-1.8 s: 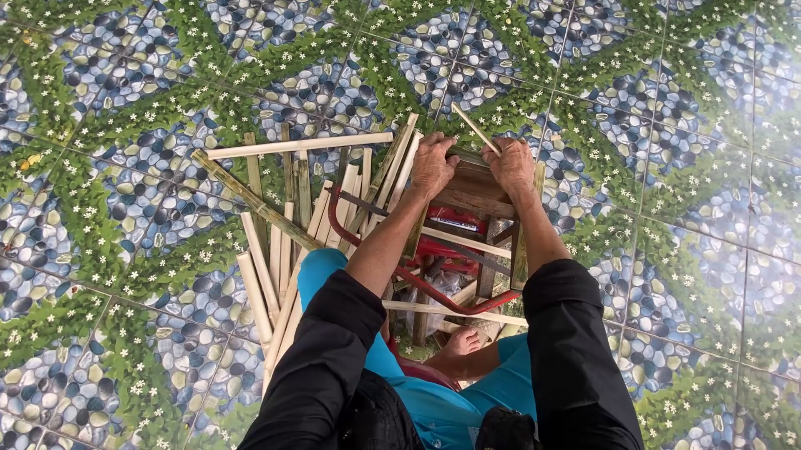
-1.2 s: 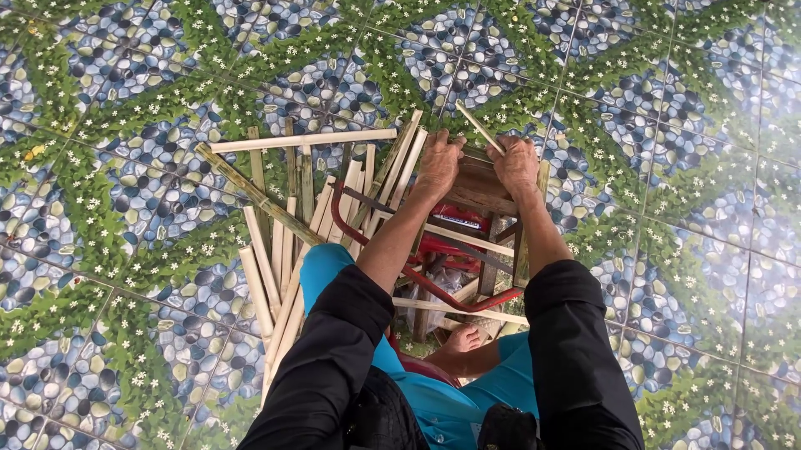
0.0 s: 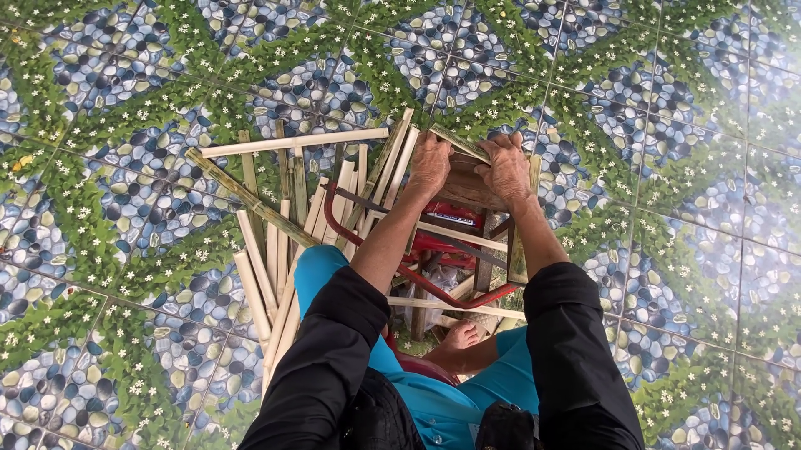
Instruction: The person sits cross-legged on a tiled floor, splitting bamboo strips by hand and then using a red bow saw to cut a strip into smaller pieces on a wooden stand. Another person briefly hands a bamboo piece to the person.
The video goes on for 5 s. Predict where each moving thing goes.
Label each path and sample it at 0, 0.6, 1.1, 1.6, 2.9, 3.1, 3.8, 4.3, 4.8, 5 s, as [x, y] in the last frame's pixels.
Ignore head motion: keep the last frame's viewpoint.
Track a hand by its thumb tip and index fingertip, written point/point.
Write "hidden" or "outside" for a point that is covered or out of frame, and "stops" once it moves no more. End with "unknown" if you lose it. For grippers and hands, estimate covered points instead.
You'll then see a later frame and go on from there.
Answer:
short split bamboo slat: [467, 146] [466, 146] [467, 145] [466, 145] [507, 149] stops
left hand: [452, 151]/[450, 153] [447, 152]/[439, 138] [445, 151]/[446, 138] [445, 154]/[448, 143] [443, 150]/[446, 140] [444, 150]/[446, 141] [444, 149]/[441, 137] [444, 149]/[447, 139] stops
right hand: [476, 171]/[476, 147] [474, 165]/[476, 145] [474, 164]/[477, 147] [472, 163]/[475, 149] [506, 171]/[514, 153] stops

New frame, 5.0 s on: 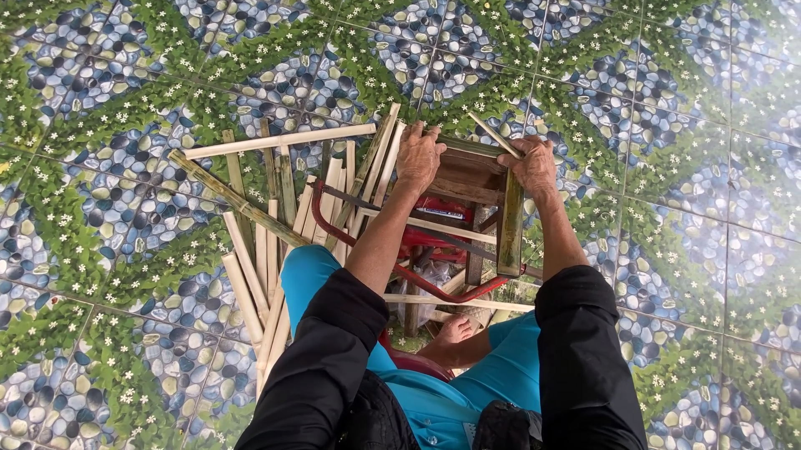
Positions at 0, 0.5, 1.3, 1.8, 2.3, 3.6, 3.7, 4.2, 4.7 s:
short split bamboo slat: [498, 138] [524, 139] [519, 134] [523, 132] [542, 139] [539, 233] [532, 230] [551, 226] [536, 249]
left hand: [446, 144]/[439, 130] [444, 143]/[437, 131] [441, 143]/[436, 130] [438, 143]/[433, 128] [436, 127]/[422, 107] [395, 254]/[391, 229] stops
right hand: [497, 159]/[505, 144] [514, 161]/[525, 148] [511, 161]/[517, 143] [516, 151]/[523, 137] [537, 158]/[536, 147] [520, 250]/[524, 238] [513, 247]/[520, 236] [526, 245]/[531, 235] [492, 282]/[520, 249]

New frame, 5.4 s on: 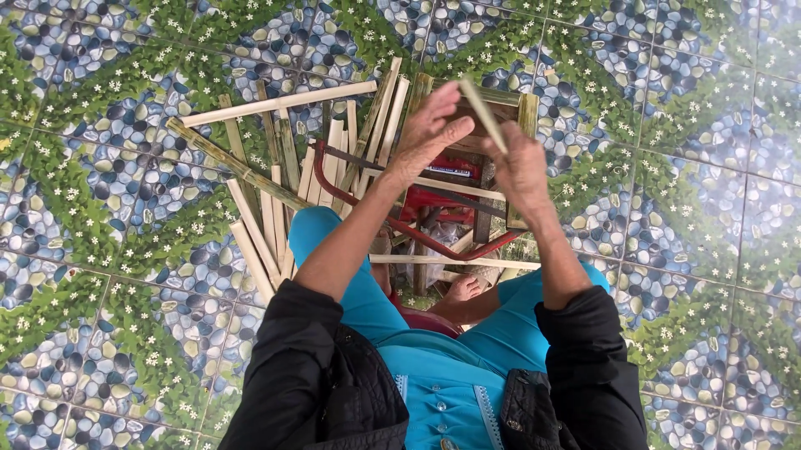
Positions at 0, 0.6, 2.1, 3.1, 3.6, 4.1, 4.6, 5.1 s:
short split bamboo slat: [486, 119] [394, 123] [393, 147] [394, 144] [395, 144] [388, 143] [396, 197] [441, 227]
short split bamboo slat: [488, 95] [468, 90] [474, 94] stops
wide yellow-green bamboo piece: [411, 125] [405, 151] [408, 138] [409, 142] [409, 141] [409, 142] [404, 137] [404, 137]
left hand: [468, 124]/[457, 82] [424, 116]/[405, 113] [427, 135]/[413, 120] [428, 134]/[414, 115] [429, 134]/[415, 115] [428, 131]/[406, 115] [368, 141]/[439, 158] [446, 210]/[447, 207]
right hand: [485, 140]/[489, 147] [449, 98]/[447, 77] [434, 96]/[432, 79] [503, 112]/[505, 93] [506, 110]/[505, 95] [532, 101]/[542, 83] [553, 192]/[546, 187] [437, 269]/[442, 250]

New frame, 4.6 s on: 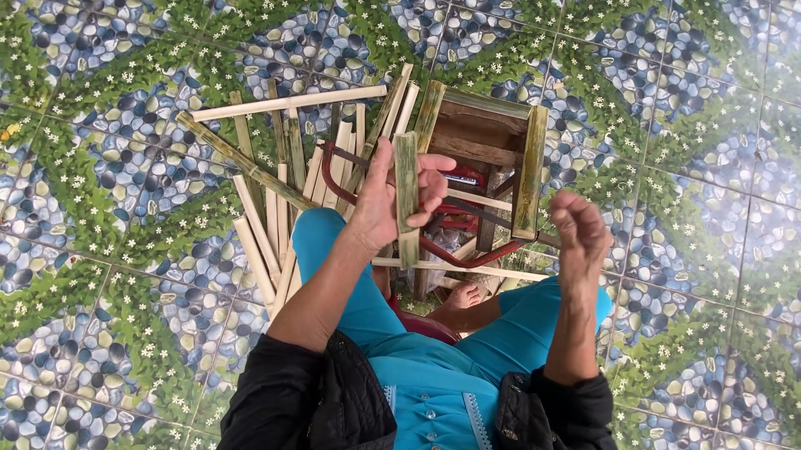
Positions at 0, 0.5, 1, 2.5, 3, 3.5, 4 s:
short split bamboo slat: [407, 200] [449, 232] [401, 212] [391, 208] stops
short split bamboo slat: [487, 104] [487, 104] [487, 104] [502, 87] [487, 104] stops
left hand: [382, 143]/[452, 163] [455, 216]/[456, 212] [417, 206]/[414, 205] [406, 206]/[402, 179] [406, 211]/[401, 185] [401, 204]/[396, 182] [399, 205]/[397, 185]
right hand: [563, 203]/[556, 197] [442, 274]/[447, 255] [550, 136]/[547, 130] [519, 98]/[512, 87] [495, 111]/[500, 104] stops

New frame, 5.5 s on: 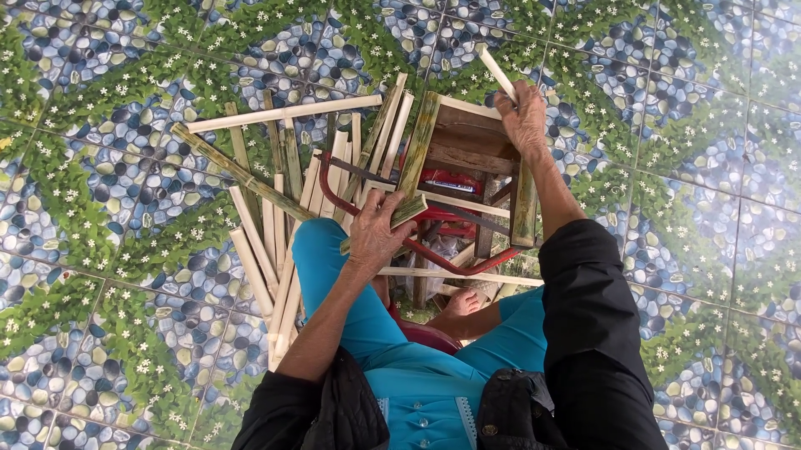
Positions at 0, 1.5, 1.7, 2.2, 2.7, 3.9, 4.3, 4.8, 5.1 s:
short split bamboo slat: [388, 222] [370, 219] [380, 227] [389, 226] [386, 225] [426, 231] [435, 239] [440, 240] [442, 236]
short split bamboo slat: [502, 79] [533, 105] [526, 120] [533, 117] [527, 120] [447, 225] [451, 229] stops
left hand: [413, 220]/[400, 192] [384, 218]/[389, 210] [400, 225]/[393, 224] [407, 223]/[405, 222] [409, 229]/[412, 228] [435, 202]/[463, 209] [455, 224]/[477, 224] [489, 238]/[489, 233] [478, 228]/[480, 228]
right hand: [500, 97]/[505, 96] [546, 124]/[554, 125] [539, 141]/[541, 136] [544, 141]/[546, 137] [540, 141]/[541, 135] [443, 244]/[445, 234] [449, 250]/[453, 239] [447, 257]/[459, 238] [438, 269]/[456, 237]

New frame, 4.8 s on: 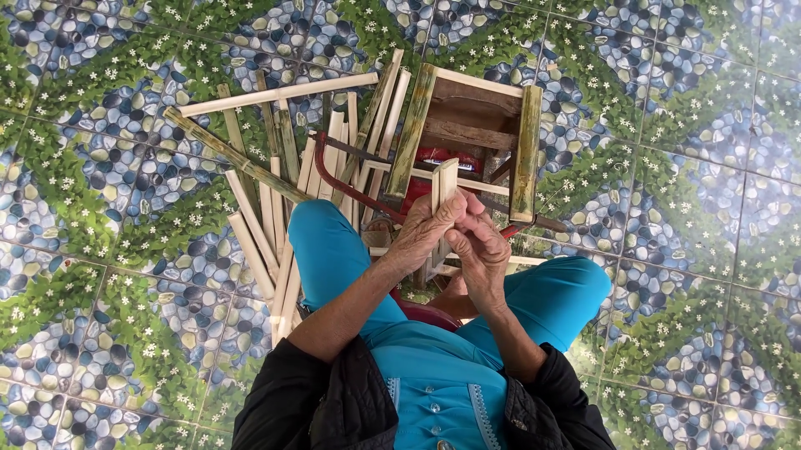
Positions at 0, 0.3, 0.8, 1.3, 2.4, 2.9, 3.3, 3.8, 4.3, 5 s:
short split bamboo slat: [436, 212] [438, 209] [448, 213] [455, 217] [424, 224] [448, 221] [566, 185] [540, 196] [541, 193] [497, 183]
short split bamboo slat: [448, 204] [448, 201] [458, 208] [465, 212] [429, 219] [454, 219] [575, 183] [549, 194] [550, 189] [507, 178]
left hand: [485, 208]/[486, 205] [474, 199]/[477, 200] [455, 205]/[478, 204] [483, 207]/[477, 203] [417, 209]/[437, 225] [440, 213]/[450, 193] [437, 215]/[449, 205] [434, 217]/[445, 217] [440, 221]/[450, 223] [539, 266]/[563, 231]
right hand: [444, 230]/[456, 211] [434, 242]/[452, 210] [435, 243]/[455, 214] [433, 245]/[451, 221] [436, 272]/[425, 280] [450, 259]/[455, 280] [559, 214]/[558, 240] [544, 224]/[550, 254] [547, 219]/[553, 250] [525, 227]/[526, 245]

